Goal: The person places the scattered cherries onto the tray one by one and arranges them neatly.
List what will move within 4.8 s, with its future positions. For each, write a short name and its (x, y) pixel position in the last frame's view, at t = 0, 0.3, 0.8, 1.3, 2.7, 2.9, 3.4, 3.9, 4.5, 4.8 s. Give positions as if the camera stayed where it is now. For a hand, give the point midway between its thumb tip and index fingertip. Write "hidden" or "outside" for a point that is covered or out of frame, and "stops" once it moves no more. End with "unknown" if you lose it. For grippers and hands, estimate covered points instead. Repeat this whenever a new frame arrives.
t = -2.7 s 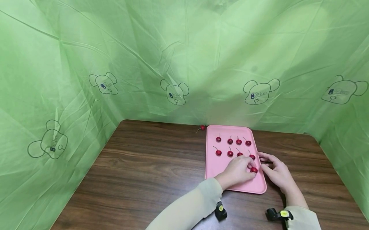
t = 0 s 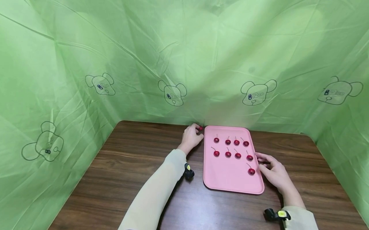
red cherry with stem: (201, 128) (200, 128) (201, 131) (199, 134) (198, 135) (198, 134) (197, 133) (207, 130) (224, 141) (232, 151)
left hand: (200, 132) (200, 131) (202, 132) (201, 135) (198, 136) (198, 136) (197, 133) (207, 132) (225, 142) (233, 154)

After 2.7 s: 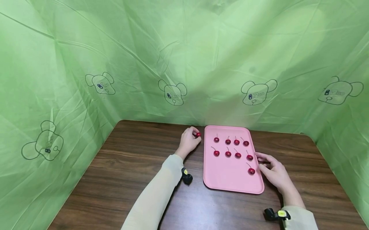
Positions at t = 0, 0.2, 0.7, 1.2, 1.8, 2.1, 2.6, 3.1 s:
red cherry with stem: (198, 134) (198, 134) (197, 132) (207, 130) (224, 141) (232, 150) (237, 164) hidden
left hand: (198, 135) (198, 135) (197, 133) (208, 131) (225, 142) (233, 153) (238, 167) unknown

